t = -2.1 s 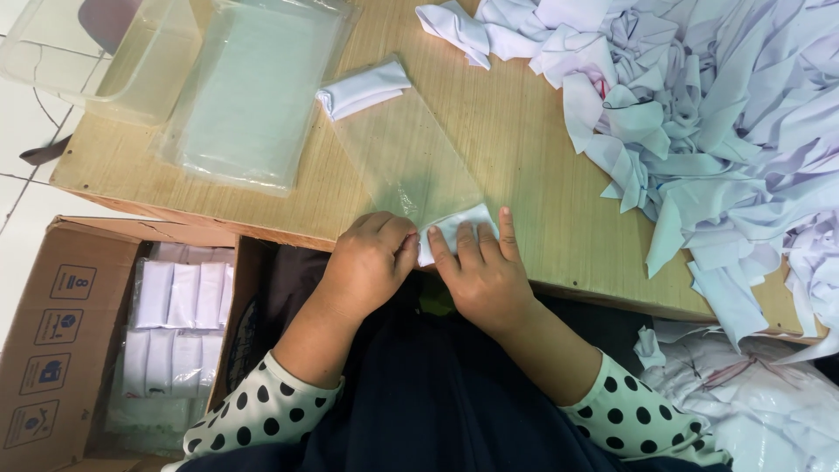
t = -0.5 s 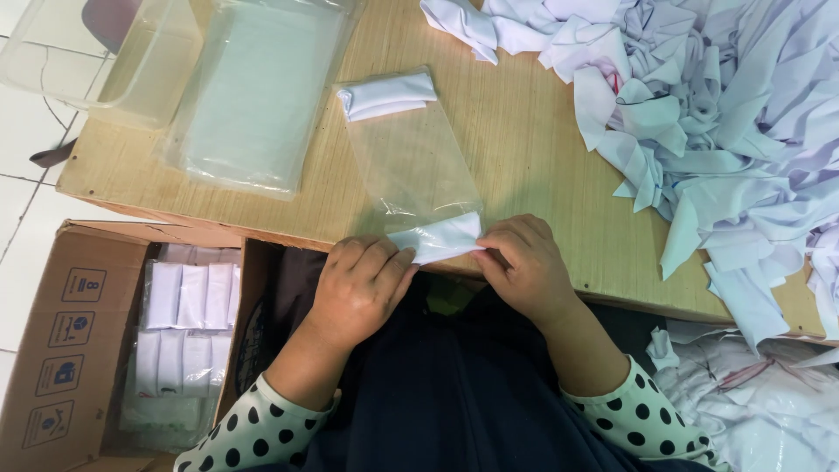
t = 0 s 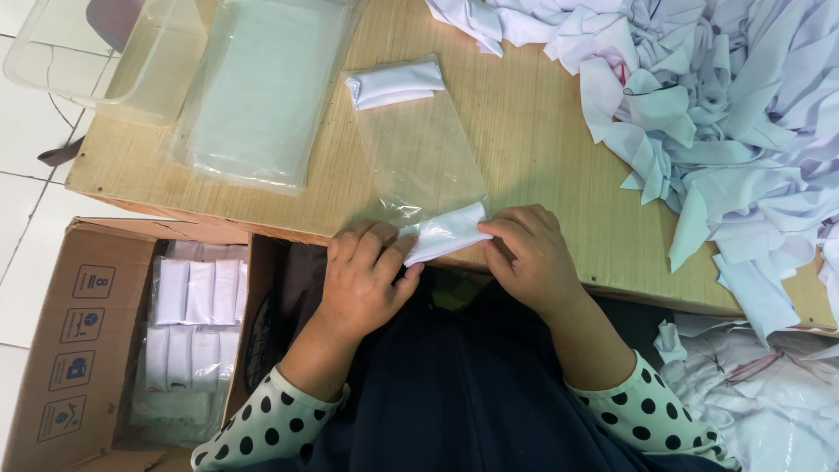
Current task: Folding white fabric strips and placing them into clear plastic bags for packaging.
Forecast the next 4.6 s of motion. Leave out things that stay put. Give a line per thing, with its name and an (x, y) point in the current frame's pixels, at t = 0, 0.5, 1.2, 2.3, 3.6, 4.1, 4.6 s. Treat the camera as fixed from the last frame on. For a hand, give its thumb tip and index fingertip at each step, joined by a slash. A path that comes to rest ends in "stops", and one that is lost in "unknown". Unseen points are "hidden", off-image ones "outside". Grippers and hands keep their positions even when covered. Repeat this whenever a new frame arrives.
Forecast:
folded white fabric roll: (444, 233) (447, 224) (455, 222) (439, 232) (421, 214) (415, 215) (410, 205)
left hand: (420, 256)/(411, 237) (416, 241)/(414, 239) (416, 239)/(428, 239) (403, 254)/(413, 256) (396, 256)/(401, 260) (442, 286)/(450, 269) (430, 271)/(443, 263)
right hand: (483, 239)/(479, 226) (481, 238)/(486, 227) (492, 228)/(496, 228) (462, 244)/(463, 237) (450, 259)/(449, 257) (442, 260)/(424, 252) (431, 248)/(404, 237)

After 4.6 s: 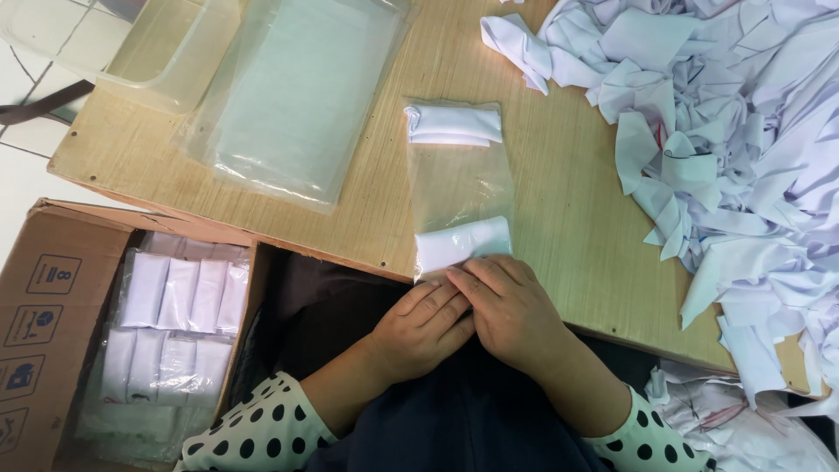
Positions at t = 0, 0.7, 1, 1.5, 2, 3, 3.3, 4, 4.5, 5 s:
clear plastic bag with folded fabric: (459, 190) (455, 197) (452, 197) (459, 198) (462, 217) (410, 195) (379, 180) (367, 158) stops
folded white fabric roll: (463, 244) (461, 240) (458, 230) (459, 213) (459, 188) (423, 145) (395, 135) stops
left hand: (472, 314)/(484, 305) (478, 334)/(484, 317) (475, 330)/(483, 316) (470, 323)/(485, 314) (467, 320)/(486, 314) (440, 323)/(435, 294) (424, 328)/(419, 292) (680, 257)/(688, 244) (621, 189)/(635, 175) (621, 163)/(636, 139)
right hand: (472, 288)/(443, 272) (470, 286)/(439, 278) (460, 273)/(436, 264) (463, 258)/(432, 237) (469, 233)/(434, 214) (464, 197)/(465, 163) (447, 212)/(447, 170) (574, 222)/(573, 210) (653, 139)/(670, 125) (648, 147)/(649, 142)

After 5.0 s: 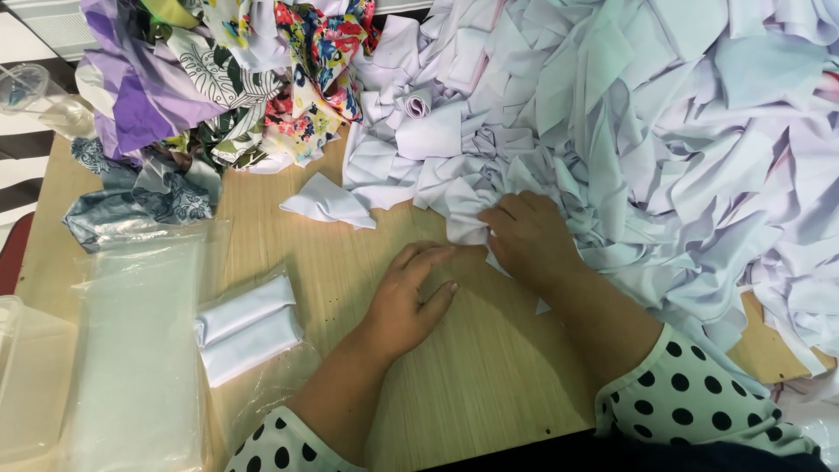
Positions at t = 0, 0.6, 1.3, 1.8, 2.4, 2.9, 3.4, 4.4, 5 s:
long tapered white fabric strip: (430, 134) (430, 134) (430, 134) (430, 134) (430, 134) (430, 134) (430, 134) (425, 137) (399, 258)
white fabric scrap with red edge: (467, 216) (401, 252) (440, 275) (438, 271) (437, 283) (437, 283) (428, 265) hidden hidden
crumpled white fabric scrap: hidden (530, 202) (474, 239) (481, 237) (502, 226) (459, 245) (462, 278) hidden hidden
left hand: (450, 279)/(454, 246) (385, 239)/(383, 232) (427, 264)/(428, 249) (446, 290)/(444, 253) (404, 254)/(410, 255) (419, 250)/(422, 249) (395, 244)/(404, 237) (403, 250)/(410, 242) (394, 237)/(397, 225)
right hand: (491, 223)/(489, 219) (503, 217)/(525, 168) (513, 249)/(504, 240) (511, 211)/(504, 192) (558, 184)/(552, 175) (504, 233)/(490, 226) (450, 283)/(451, 278) (452, 151)/(469, 149) (429, 272)/(438, 276)

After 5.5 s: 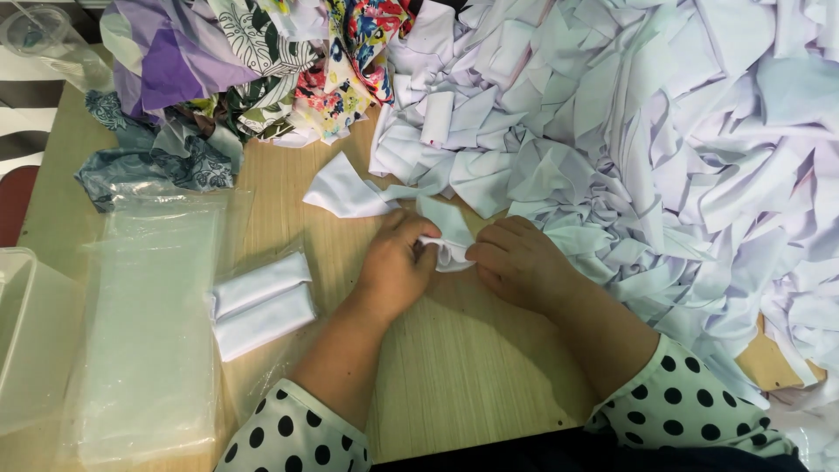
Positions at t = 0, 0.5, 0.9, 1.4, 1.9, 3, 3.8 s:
long tapered white fabric strip: (447, 243) (432, 254) (430, 255) (435, 303) (436, 315) (462, 332) (464, 357)
left hand: (430, 246)/(435, 235) (384, 217)/(391, 198) (387, 227)/(388, 204) (401, 215)/(405, 201) (405, 221)/(398, 210) (414, 251)/(432, 240) (427, 263)/(441, 248)
right hand: (475, 255)/(479, 260) (466, 257)/(464, 246) (473, 281)/(471, 274) (470, 358)/(471, 352) (490, 375)/(474, 359) (485, 407)/(491, 404) (532, 410)/(542, 393)

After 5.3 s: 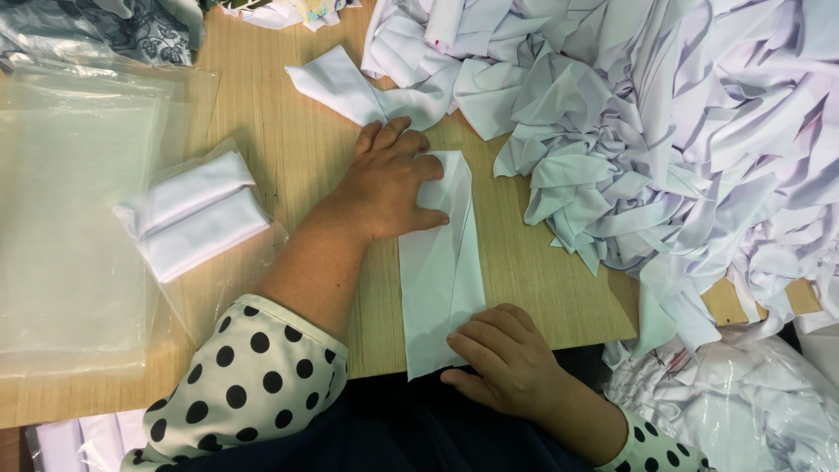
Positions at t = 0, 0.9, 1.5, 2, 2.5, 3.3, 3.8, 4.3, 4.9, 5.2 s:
left hand: (442, 226)/(436, 181) (463, 250)/(470, 184) (463, 252)/(455, 165) (403, 163)/(405, 151) (409, 168)/(411, 165) (410, 173)/(418, 174) (407, 174)/(418, 171) (406, 183)/(417, 187) (412, 194)/(415, 200) (424, 196)/(415, 197)
right hand: (439, 377)/(454, 342) (487, 309)/(489, 291) (468, 221)/(469, 204) (463, 204)/(467, 202) (468, 182)/(467, 176) (459, 185)/(457, 167) (463, 176)/(463, 173) (474, 179)/(464, 176) (467, 191)/(467, 186) (463, 201)/(466, 196)

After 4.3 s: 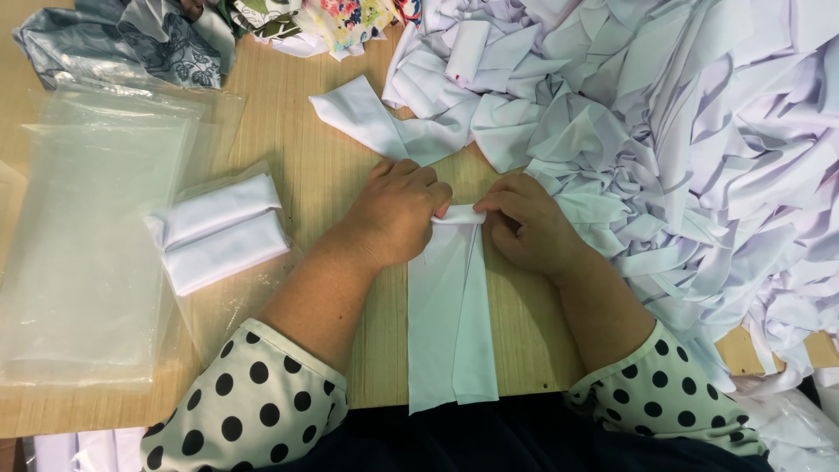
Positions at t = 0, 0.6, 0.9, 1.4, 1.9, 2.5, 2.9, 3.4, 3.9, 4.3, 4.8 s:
left hand: (422, 214)/(433, 218) (427, 224)/(430, 231) (439, 228)/(430, 228) (433, 225)/(432, 210) (433, 227)/(437, 223) (430, 220)/(439, 211) (428, 222)/(437, 230) (441, 230)/(439, 233) (435, 233)/(433, 229) (451, 239)/(453, 244) (458, 253)/(465, 238)
right hand: (489, 213)/(480, 211) (482, 225)/(483, 220) (478, 235)/(480, 230) (476, 227)/(478, 227) (479, 231)/(478, 217) (485, 226)/(487, 221) (486, 233)/(488, 232) (490, 238)/(484, 238) (481, 244)/(482, 237) (481, 246)/(483, 237) (470, 350)/(473, 332)

